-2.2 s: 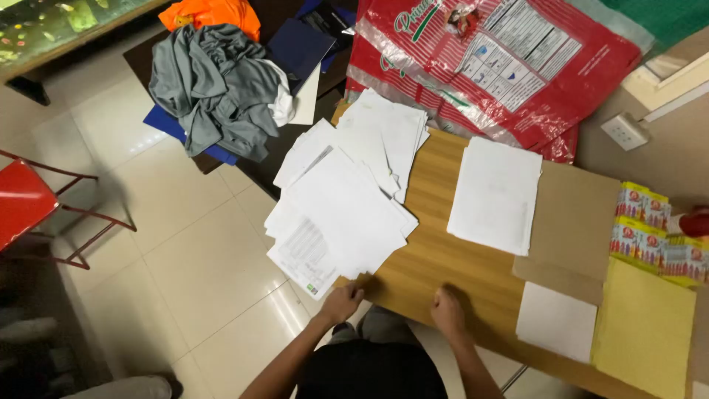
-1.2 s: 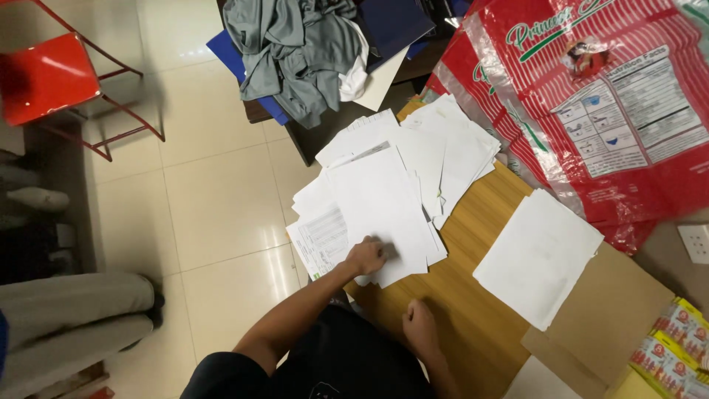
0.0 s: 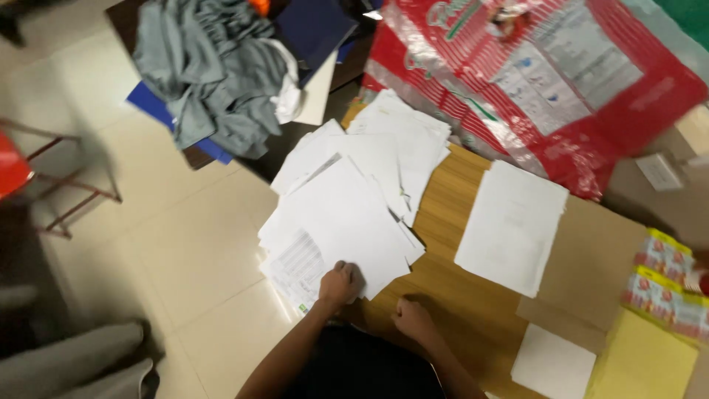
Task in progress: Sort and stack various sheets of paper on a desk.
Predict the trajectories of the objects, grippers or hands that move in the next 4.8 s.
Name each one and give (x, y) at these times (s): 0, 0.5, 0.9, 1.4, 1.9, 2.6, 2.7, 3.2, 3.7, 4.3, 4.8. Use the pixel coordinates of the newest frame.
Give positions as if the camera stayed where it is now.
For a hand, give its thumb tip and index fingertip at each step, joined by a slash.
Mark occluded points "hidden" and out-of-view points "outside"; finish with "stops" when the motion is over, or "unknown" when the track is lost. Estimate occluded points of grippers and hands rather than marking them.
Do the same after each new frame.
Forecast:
stack of white paper sheets: (349, 224) (349, 219) (350, 220) (353, 223) (361, 229) (367, 244) (363, 233) (357, 229) (356, 225) (356, 214) (366, 216)
left hand: (356, 275)/(352, 271) (376, 259)/(367, 257) (386, 245)/(378, 248) (324, 281)/(322, 280) (336, 274)/(340, 269) (316, 237)/(313, 233) (318, 236)/(315, 232) (331, 246)/(330, 245) (324, 223)/(319, 229) (322, 203)/(316, 210) (338, 210)/(336, 215)
right hand: (395, 312)/(400, 311) (401, 307)/(410, 308) (414, 313)/(421, 315) (409, 259)/(417, 242) (414, 254)/(421, 244) (421, 282)/(421, 266) (415, 262)/(416, 246) (407, 257)/(410, 244) (401, 260)/(406, 253) (401, 244)/(405, 240) (412, 246)/(418, 236)

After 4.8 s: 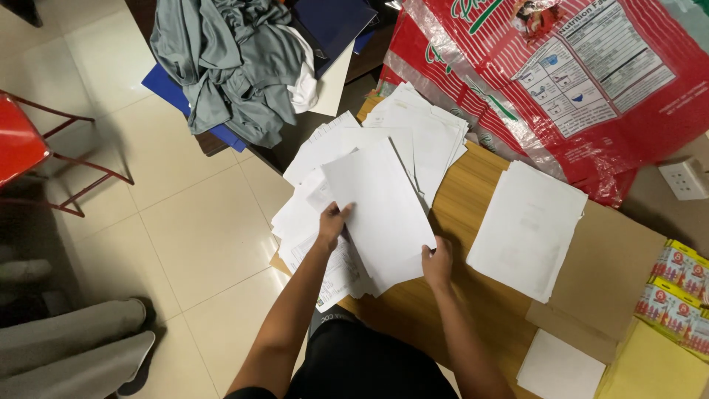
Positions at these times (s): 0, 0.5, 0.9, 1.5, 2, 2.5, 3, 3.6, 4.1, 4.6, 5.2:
stack of white paper sheets: (380, 211) (356, 202) (410, 201) (412, 202) (400, 197) (393, 189) (407, 204) (461, 271) (455, 245) (470, 295) (464, 291)
bunch of white sheets with a printed form: (336, 272) (336, 272) (336, 272) (336, 272) (336, 272) (320, 253) (321, 233) (351, 215) (344, 209) stops
left hand: (351, 204)/(349, 208) (330, 205)/(326, 213) (374, 195)/(373, 192) (361, 236)/(358, 221) (333, 257)/(336, 249) (306, 266)/(289, 265) (313, 263)/(307, 259) (371, 259)/(373, 239) (401, 249)/(400, 238) (433, 281)/(438, 271) (440, 274)/(438, 266)
right hand: (425, 244)/(432, 234) (424, 245)/(429, 234) (430, 256)/(433, 246) (447, 250)/(446, 240) (434, 225)/(450, 222) (429, 217)/(432, 211) (445, 241)/(450, 237) (492, 316)/(489, 308) (479, 322)/(481, 317) (513, 313)/(493, 290) (503, 342)/(502, 317)

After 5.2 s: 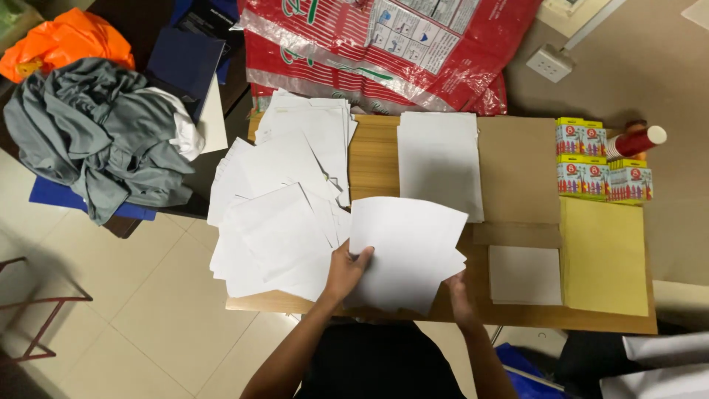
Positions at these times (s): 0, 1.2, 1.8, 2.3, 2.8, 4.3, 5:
stack of white paper sheets: (405, 253) (402, 285) (404, 289) (404, 273) (353, 274) (442, 161) (435, 164)
left hand: (371, 248)/(370, 242) (368, 258)/(358, 253) (372, 257)/(360, 258) (372, 286)/(357, 262) (317, 322)/(305, 289) (420, 180)/(410, 169) (399, 179)/(391, 164)
right hand: (460, 281)/(453, 260) (433, 265)/(432, 259) (431, 265)/(428, 260) (441, 277)/(436, 273) (431, 340)/(415, 332) (471, 209)/(470, 212) (463, 210)/(465, 212)

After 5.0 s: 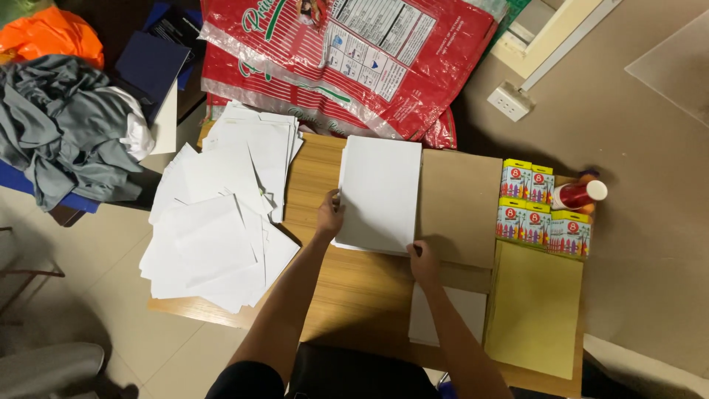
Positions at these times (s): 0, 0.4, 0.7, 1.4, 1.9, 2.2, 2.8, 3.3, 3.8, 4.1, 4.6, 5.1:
bunch of white sheets with a printed form: (211, 238) (211, 238) (211, 238) (211, 238) (211, 238) (211, 238) (211, 238) (208, 259) (242, 259) (208, 285) (222, 329) (232, 319)
left hand: (345, 206)/(338, 191) (342, 215)/(333, 197) (343, 233)/(329, 212) (354, 335)/(338, 289) (301, 353)/(296, 335) (241, 394)/(244, 383) (214, 350)/(222, 345) (205, 282)/(183, 277) (215, 277)/(209, 273) (175, 276)/(173, 275) (193, 286)/(196, 276) (198, 284)/(198, 274)
right hand: (407, 244)/(411, 246) (400, 242)/(410, 227) (408, 252)/(420, 235) (383, 347)/(377, 326) (363, 361)/(362, 340) outside/(254, 371) (267, 338)/(281, 303) (219, 351)/(215, 332) (261, 325)/(264, 309) (290, 269)/(294, 265) (270, 325)/(286, 293) (292, 279)/(279, 276)

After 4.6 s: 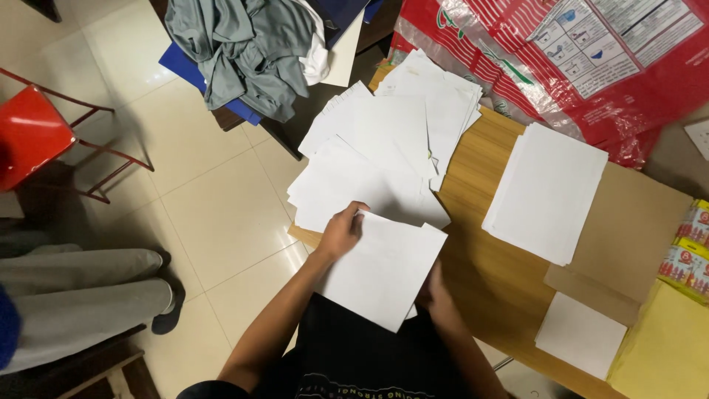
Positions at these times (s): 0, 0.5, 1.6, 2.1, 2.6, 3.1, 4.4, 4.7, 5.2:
bunch of white sheets with a printed form: (382, 269) (393, 263) (383, 227) (392, 227) (372, 228) (352, 205) (366, 184) (443, 238) (399, 238)
left hand: (362, 218)/(366, 209) (368, 218)/(370, 208) (344, 209)/(340, 188) (359, 232)/(348, 217) (341, 212)/(340, 195) (289, 211)/(276, 211) (339, 204)/(339, 201) (386, 217)/(381, 212) (376, 252)/(368, 255)
right hand: (412, 280)/(426, 254) (447, 243)/(426, 235) (406, 254)/(429, 233) (438, 236)/(443, 238) (417, 245)/(416, 242) (397, 222)/(400, 222) (426, 233)/(423, 231) (467, 222)/(450, 221) (426, 258)/(428, 253)

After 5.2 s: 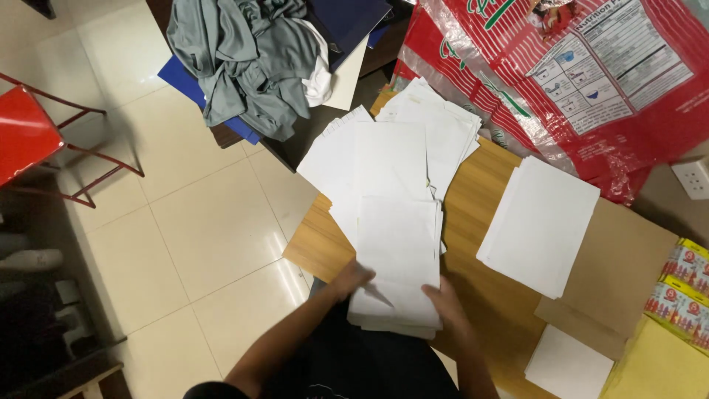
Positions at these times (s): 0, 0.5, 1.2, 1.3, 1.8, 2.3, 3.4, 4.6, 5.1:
bunch of white sheets with a printed form: (397, 264) (441, 228) (427, 252) (422, 252) (414, 243) (402, 227) (351, 217) (439, 296) (518, 238)
left hand: (373, 277)/(364, 278) (380, 236)/(379, 219) (378, 242)/(381, 235) (377, 241)/(376, 238) (366, 236)/(370, 230) (353, 231)/(355, 230) (300, 212)/(298, 206) (415, 283)/(429, 255) (490, 232)/(492, 218)
right hand: (423, 285)/(425, 278) (443, 253)/(447, 246) (450, 265)/(449, 262) (446, 267)/(446, 264) (432, 263)/(432, 267) (421, 256)/(422, 248) (366, 242)/(376, 231) (454, 331)/(467, 315) (546, 278)/(558, 268)

